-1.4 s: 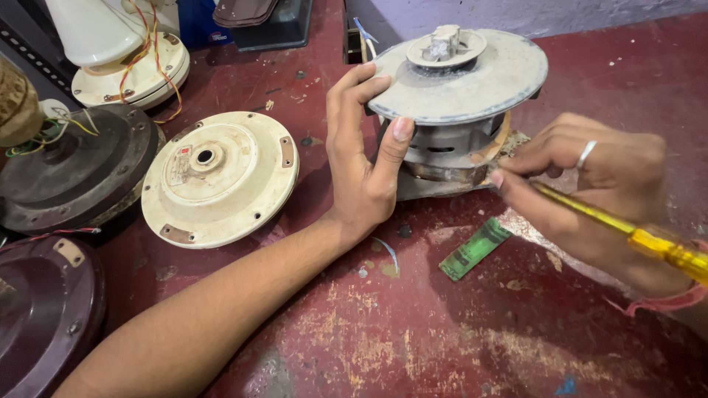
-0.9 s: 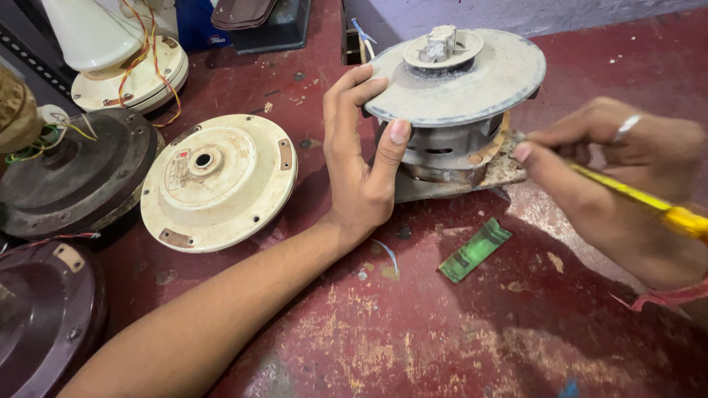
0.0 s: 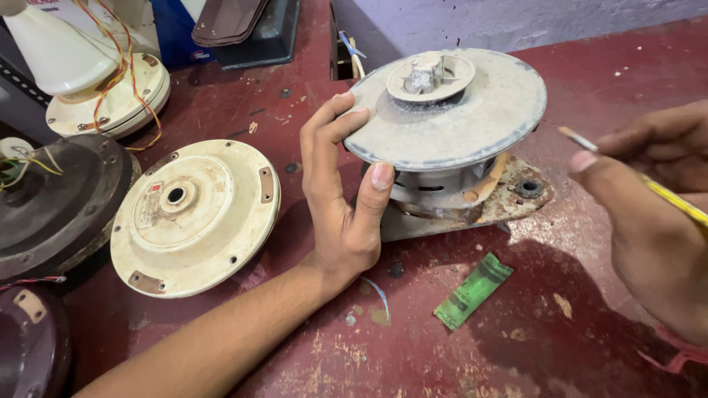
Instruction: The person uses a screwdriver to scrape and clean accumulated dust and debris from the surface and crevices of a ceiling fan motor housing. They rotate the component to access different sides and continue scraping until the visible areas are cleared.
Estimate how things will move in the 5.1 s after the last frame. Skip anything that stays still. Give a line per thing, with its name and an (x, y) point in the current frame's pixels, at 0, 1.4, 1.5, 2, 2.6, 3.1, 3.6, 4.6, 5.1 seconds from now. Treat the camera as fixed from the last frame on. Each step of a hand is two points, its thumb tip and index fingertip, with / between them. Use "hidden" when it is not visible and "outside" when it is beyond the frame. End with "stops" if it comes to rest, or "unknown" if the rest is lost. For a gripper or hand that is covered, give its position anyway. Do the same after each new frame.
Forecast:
yellow-handled screwdriver: (658, 190) (655, 226) (655, 211) (665, 213) (648, 220) (657, 218) (644, 256) (653, 240) (650, 268)
right hand: (595, 156)/(619, 148) (526, 186)/(526, 187) (527, 184)/(530, 192) (528, 179)/(530, 185) (524, 181)/(527, 189) (523, 180)/(529, 192) (517, 198)/(524, 197) (514, 192)/(522, 202) (518, 200)/(523, 200)

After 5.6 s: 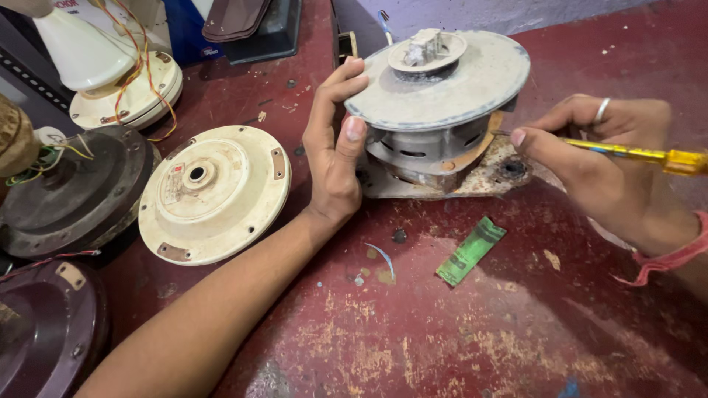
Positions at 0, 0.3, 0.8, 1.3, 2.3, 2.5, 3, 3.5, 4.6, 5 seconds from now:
grey motor with round disc and rusty base: (436, 114) (437, 117) (434, 117) (435, 115) (434, 114) (437, 113) (437, 115) (434, 116) (442, 96) (438, 104)
yellow-handled screwdriver: (636, 153) (637, 166) (620, 195) (635, 150) (640, 133) (633, 139) (638, 149) (627, 157) (669, 114) (681, 137)
left hand: (356, 121)/(364, 89) (353, 120)/(364, 86) (352, 118)/(363, 83) (353, 118)/(362, 84) (352, 117)/(363, 82) (353, 117)/(362, 83) (353, 113)/(364, 82) (351, 115)/(364, 85) (389, 140)/(369, 81) (426, 175)/(426, 102)
right hand: (525, 137)/(528, 142) (521, 141)/(524, 154) (509, 148)/(512, 156) (526, 134)/(527, 139) (533, 117)/(532, 121) (528, 116)/(528, 124) (525, 118)/(523, 127) (525, 123)/(528, 136) (586, 71)/(617, 62) (571, 88)/(578, 82)

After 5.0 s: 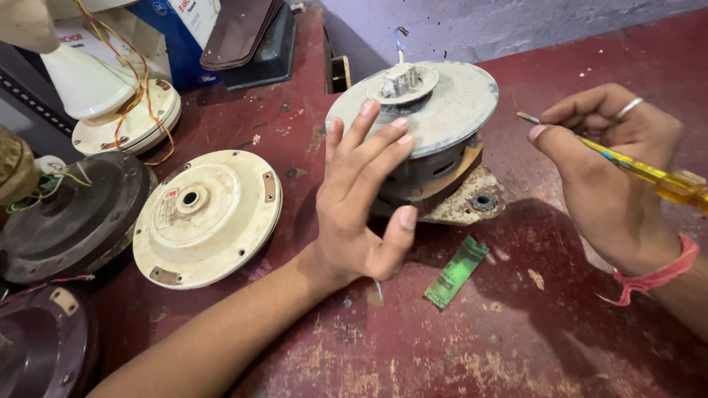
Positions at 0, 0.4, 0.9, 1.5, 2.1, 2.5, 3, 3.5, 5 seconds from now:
grey motor with round disc and rusty base: (415, 140) (420, 145) (419, 149) (432, 149) (417, 157) (410, 156) (407, 159) stops
yellow-handled screwdriver: (642, 170) (651, 177) (625, 206) (622, 194) (630, 198) (630, 212) (602, 234) (606, 216) (612, 202)
left hand: (406, 206)/(404, 139) (352, 174)/(358, 149) (351, 142)/(334, 127) (450, 171)/(451, 125) (400, 167)/(395, 152) (358, 165)/(340, 118) (347, 183)/(365, 130) (346, 178)/(368, 136) (348, 175)/(369, 138)
right hand: (541, 122)/(547, 117) (541, 142)/(547, 132) (500, 164)/(505, 153) (502, 150)/(514, 146) (507, 155)/(513, 154) (509, 156)/(512, 151) (480, 196)/(476, 185) (481, 187)/(480, 187) (481, 175)/(483, 172)

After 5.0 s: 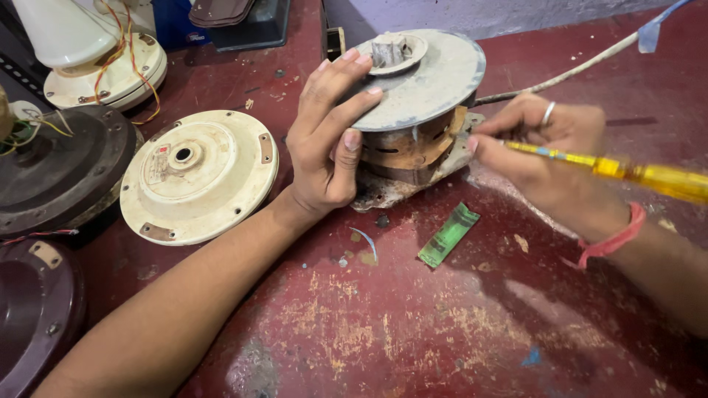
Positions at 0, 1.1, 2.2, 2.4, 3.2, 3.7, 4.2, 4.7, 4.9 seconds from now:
yellow-handled screwdriver: (603, 166) (606, 150) (596, 173) (605, 164) (582, 216) (587, 207) (556, 216) (559, 234) (563, 228)
right hand: (480, 139)/(483, 137) (476, 133)/(476, 134) (473, 145)/(471, 145) (484, 128)/(484, 124) (478, 128)/(483, 137) (464, 140)/(467, 137) (433, 161)/(438, 153) (452, 145)/(463, 154) (452, 151)/(463, 153)

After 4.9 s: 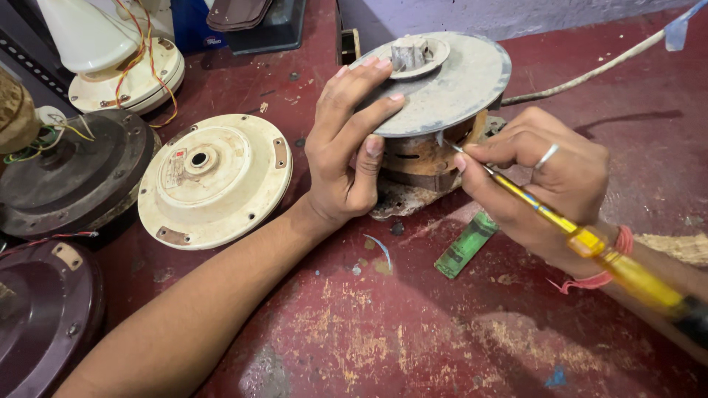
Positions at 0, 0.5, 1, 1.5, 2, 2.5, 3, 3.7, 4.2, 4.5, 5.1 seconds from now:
yellow-handled screwdriver: (586, 242) (572, 251) (570, 253) (565, 252) (562, 261) (555, 269) (568, 263) (587, 246) (589, 249) (584, 252) (591, 245)
right hand: (468, 159)/(480, 161) (456, 164)/(472, 163) (460, 166)/(469, 165) (452, 166)/(462, 162) (448, 169)/(458, 169) (456, 175)/(471, 176) (460, 175)/(476, 182) (480, 151)/(492, 159) (468, 157)/(484, 164) (467, 167)/(482, 169) (468, 160)/(483, 160)

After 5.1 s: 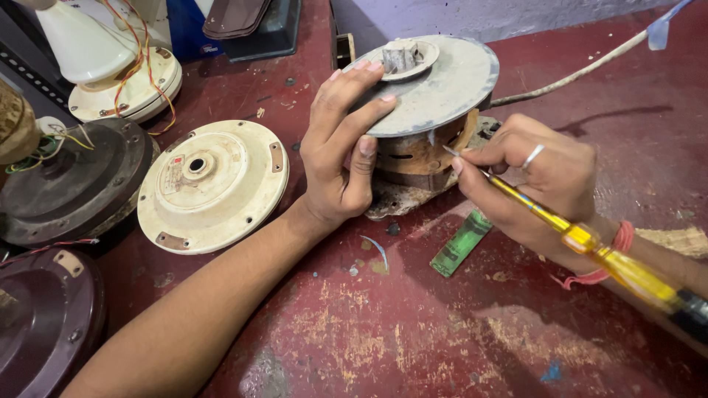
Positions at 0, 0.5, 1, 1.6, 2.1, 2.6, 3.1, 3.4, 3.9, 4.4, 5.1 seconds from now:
yellow-handled screwdriver: (580, 240) (572, 248) (583, 233) (594, 221) (582, 232) (568, 243) (580, 223) (576, 232) (591, 205) (599, 208) (601, 205)
right hand: (459, 160)/(473, 159) (458, 159)/(470, 162) (454, 163)/(467, 162) (480, 141)/(488, 147) (468, 154)/(478, 160) (462, 145)/(471, 152) (474, 130)/(483, 143) (471, 144)/(480, 151) (483, 134)/(486, 145) (476, 129)/(481, 146) (477, 131)/(481, 144)

